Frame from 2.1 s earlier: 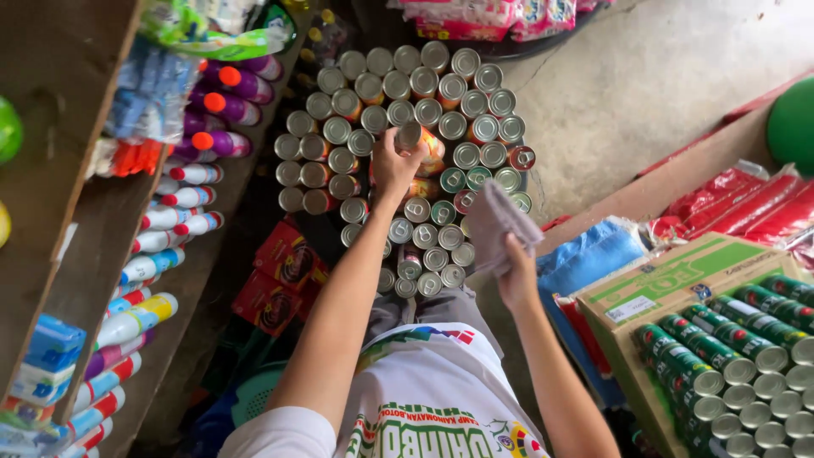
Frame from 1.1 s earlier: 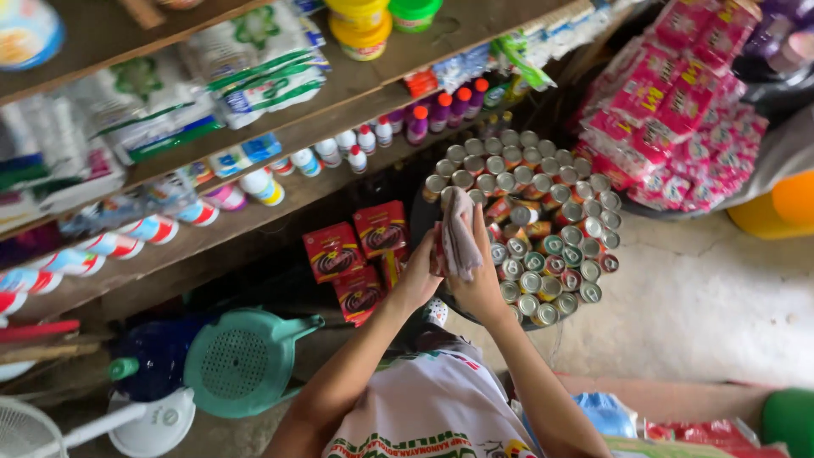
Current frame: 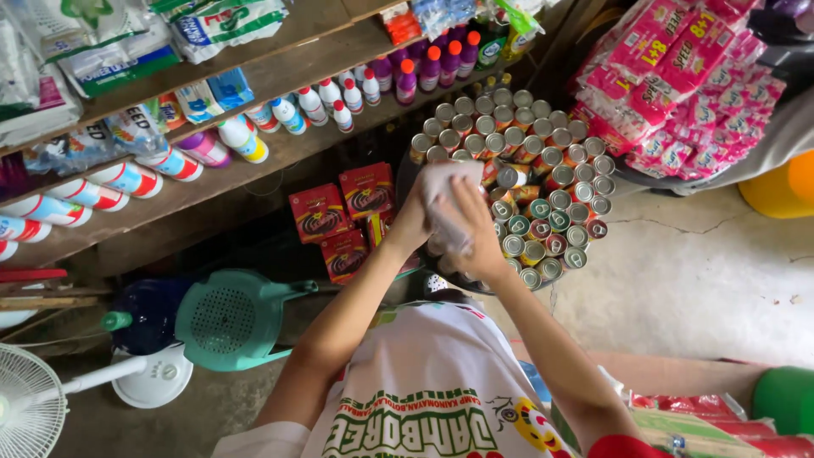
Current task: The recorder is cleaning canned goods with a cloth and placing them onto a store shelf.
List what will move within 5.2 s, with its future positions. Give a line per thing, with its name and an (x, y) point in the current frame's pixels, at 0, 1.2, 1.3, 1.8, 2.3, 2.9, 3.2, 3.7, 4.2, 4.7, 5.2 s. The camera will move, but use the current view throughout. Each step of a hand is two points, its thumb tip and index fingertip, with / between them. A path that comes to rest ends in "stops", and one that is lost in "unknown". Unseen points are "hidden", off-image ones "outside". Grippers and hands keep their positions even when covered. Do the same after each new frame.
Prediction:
pale lilac cleaning cloth: (449, 204) (411, 233) (416, 220) (428, 215) (444, 201) (457, 195) (449, 200) (457, 205) (434, 201) (441, 184) (446, 184)
orange-red Lucky 7 can: hidden (416, 181) (419, 176) (422, 181) (422, 184) (422, 187) (422, 191) (421, 189) (411, 178) (401, 167) (405, 162)
left hand: (435, 182)/(455, 169) (398, 183)/(435, 183) (405, 183)/(426, 176) (431, 210)/(438, 183) (431, 211)/(426, 168) (427, 205)/(424, 162) (422, 205)/(427, 165) (432, 206)/(426, 165) (396, 172)/(429, 168) (386, 159)/(409, 154) (388, 150)/(409, 145)
right hand: (443, 236)/(439, 196) (412, 263)/(419, 220) (411, 257)/(410, 222) (412, 258)/(420, 216) (440, 236)/(429, 197) (454, 218)/(440, 192) (453, 231)/(431, 204) (462, 230)/(448, 201) (429, 243)/(424, 203) (436, 229)/(427, 177) (448, 224)/(430, 175)

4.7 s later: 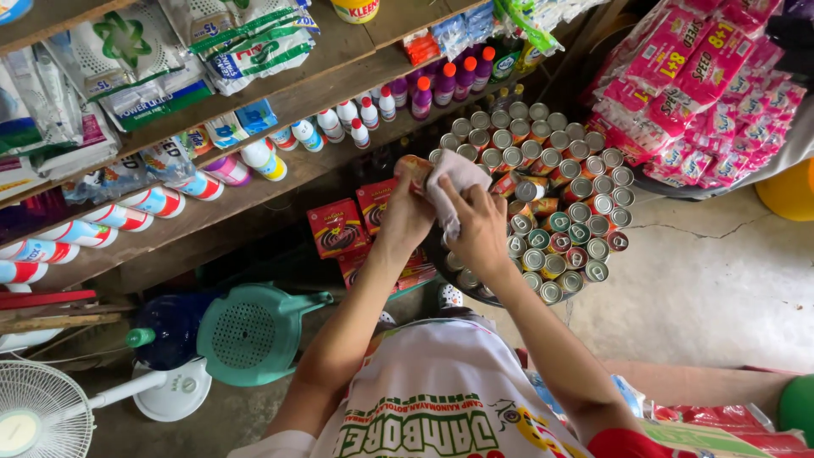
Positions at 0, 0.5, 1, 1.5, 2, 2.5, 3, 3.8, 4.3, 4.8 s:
pale lilac cleaning cloth: (454, 188) (460, 187) (452, 208) (442, 201) (421, 240) (445, 202) (451, 218) (531, 236) (525, 246) (525, 246)
orange-red Lucky 7 can: (415, 174) (418, 169) (417, 164) (417, 183) (395, 204) (424, 235) (466, 232) (491, 204) (470, 198) outside
left hand: (400, 167)/(422, 161) (401, 158)/(422, 152) (398, 156)/(422, 149) (393, 164)/(422, 160) (372, 195)/(404, 191) (435, 248)/(424, 216) (473, 252)/(464, 210) (498, 210)/(487, 183) (466, 202)/(469, 177) (311, 255)/(329, 239)
right hand: (451, 233)/(441, 182) (462, 228)/(443, 181) (456, 234)/(453, 206) (433, 226)/(445, 183) (410, 259)/(424, 217) (456, 213)/(440, 200) (475, 225)/(465, 222) (520, 256)/(531, 227) (480, 214)/(469, 197) outside

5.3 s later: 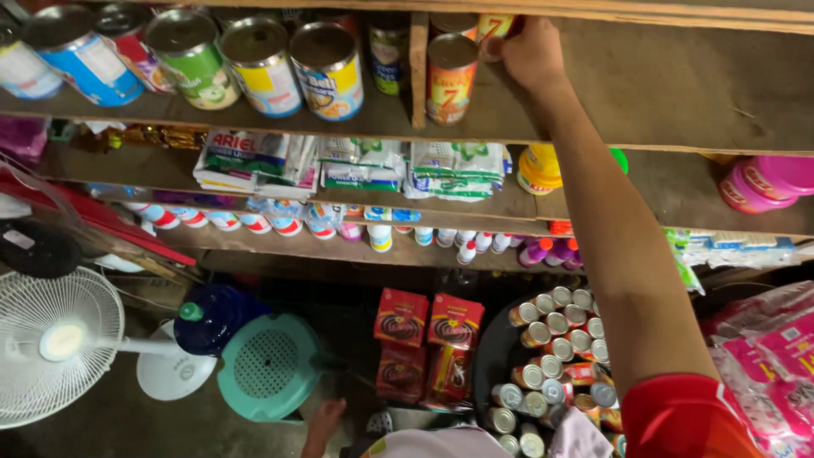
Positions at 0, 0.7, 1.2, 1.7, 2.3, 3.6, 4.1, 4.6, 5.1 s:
pale lilac cleaning cloth: (579, 436) (579, 436) (579, 436) (579, 436) (570, 405) (595, 357) (588, 355) (566, 378) (557, 375)
orange-red Lucky 7 can: (535, 335) (535, 335) (535, 335) (535, 335) (535, 335) (568, 386) (557, 365) (559, 354) (572, 344)
left hand: (348, 391)/(345, 407) (341, 391)/(333, 391) (365, 378)/(362, 377) (464, 345)/(459, 342) (533, 321)/(525, 306) (571, 358)/(585, 366) (554, 339)/(573, 351) (555, 342)/(561, 344) (553, 342)/(575, 348)

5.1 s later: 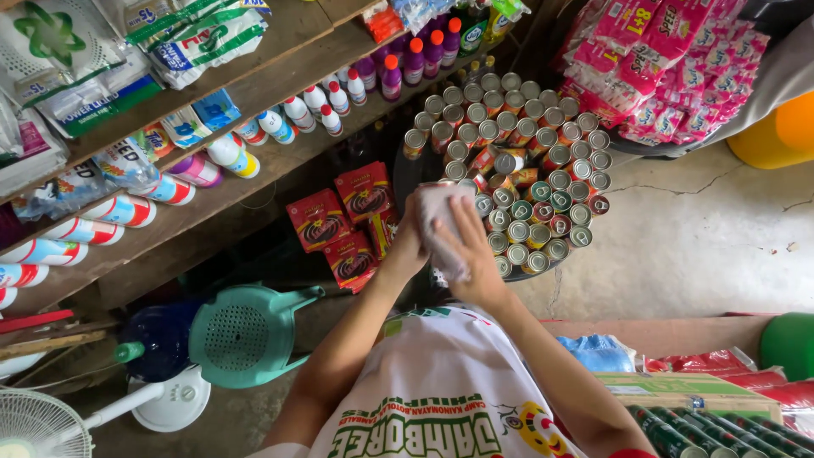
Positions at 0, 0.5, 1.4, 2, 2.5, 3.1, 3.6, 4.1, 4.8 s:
pale lilac cleaning cloth: (445, 226) (452, 203) (448, 209) (475, 199) (531, 193) (575, 227) (538, 220) (524, 226) (516, 190)
orange-red Lucky 7 can: (440, 189) (444, 170) (438, 163) (444, 179) (488, 193) (542, 190) (537, 181) (532, 186) (481, 193)
left hand: (418, 201)/(445, 192) (429, 186)/(449, 175) (446, 195)/(437, 161) (436, 170)/(442, 152) (490, 191)/(504, 176) (526, 188)/(551, 199) (512, 199)/(534, 199) (509, 183)/(536, 197) (472, 174)/(493, 181)
right hand: (433, 259)/(430, 228) (439, 239)/(440, 204) (446, 232)/(447, 196) (460, 219)/(474, 176) (501, 222)/(522, 180) (551, 249)/(579, 212) (506, 256)/(524, 220) (490, 269)/(506, 233) (494, 215)/(497, 195)

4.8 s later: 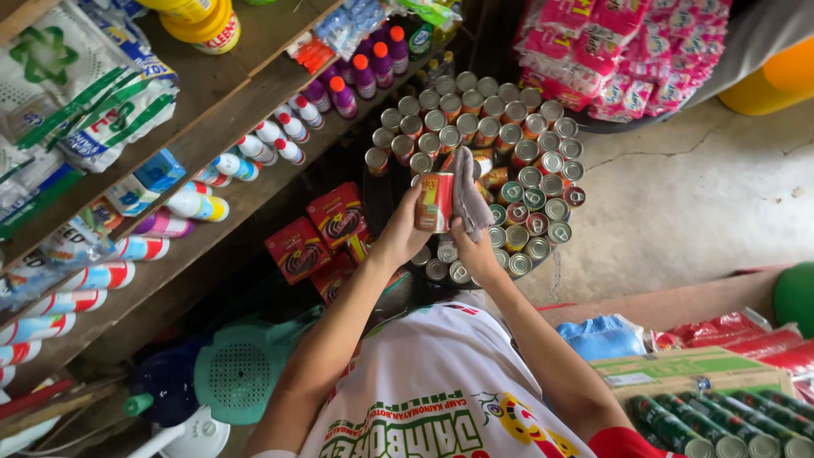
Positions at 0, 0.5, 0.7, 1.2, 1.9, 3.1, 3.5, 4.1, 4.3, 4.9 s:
pale lilac cleaning cloth: (469, 193) (428, 164) (402, 174) (373, 192) (394, 226) (460, 179) (469, 239) stops
orange-red Lucky 7 can: (435, 202) (404, 196) (384, 194) (374, 195) (360, 195) (389, 203) (383, 203) (310, 236) (217, 215) outside
left hand: (421, 185)/(446, 187) (408, 193)/(409, 170) (404, 213)/(383, 181) (383, 206)/(359, 179) (373, 215)/(363, 186) (382, 213)/(378, 186) (372, 212)/(366, 184) (300, 247)/(284, 222) (276, 280)/(274, 257) (320, 401)/(324, 392)
right hand: (454, 220)/(457, 197) (426, 189)/(419, 181) (407, 204)/(399, 174) (395, 220)/(359, 204) (409, 211)/(399, 200) (456, 194)/(456, 172) (406, 192)/(395, 172) (316, 250)/(289, 229) (243, 240)/(203, 196) outside

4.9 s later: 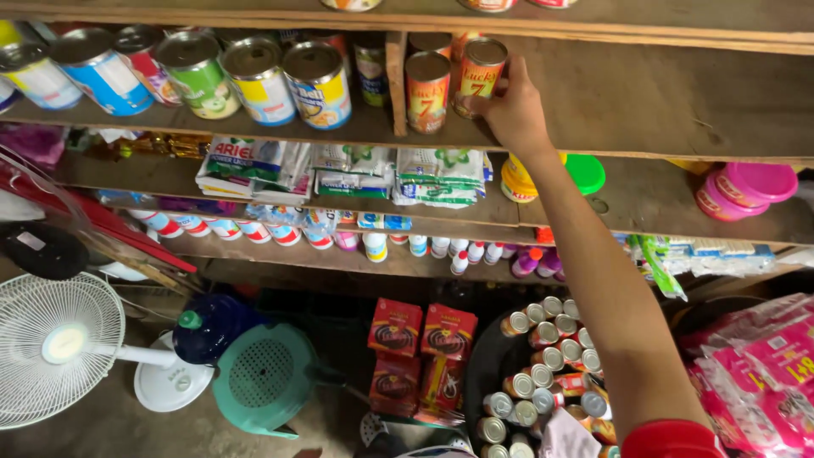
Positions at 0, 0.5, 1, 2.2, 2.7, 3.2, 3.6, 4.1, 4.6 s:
pale lilac cleaning cloth: (568, 438) (568, 438) (568, 438) (568, 438) (568, 438) (568, 438) (568, 438) (562, 409) (539, 398)
orange-red Lucky 7 can: (480, 76) (469, 60) (467, 55) (473, 52) (470, 51) (472, 45) hidden hidden hidden
red-labelled can with silver lid: (518, 384) (518, 384) (518, 384) (518, 384) (518, 384) (518, 384) (518, 384) (518, 384) (511, 346)
left hand: (332, 434)/(336, 429) (325, 432)/(322, 430) (319, 429)/(317, 430) (316, 442)/(318, 439) (314, 439)/(314, 442) unknown
right hand: (469, 98)/(496, 61) (458, 72)/(469, 32) (457, 70)/(472, 28) (457, 60)/(471, 27) (461, 57)/(483, 22) (465, 53)/(478, 24) (539, 139)/(552, 124) (569, 395)/(585, 376) (525, 411)/(552, 387)

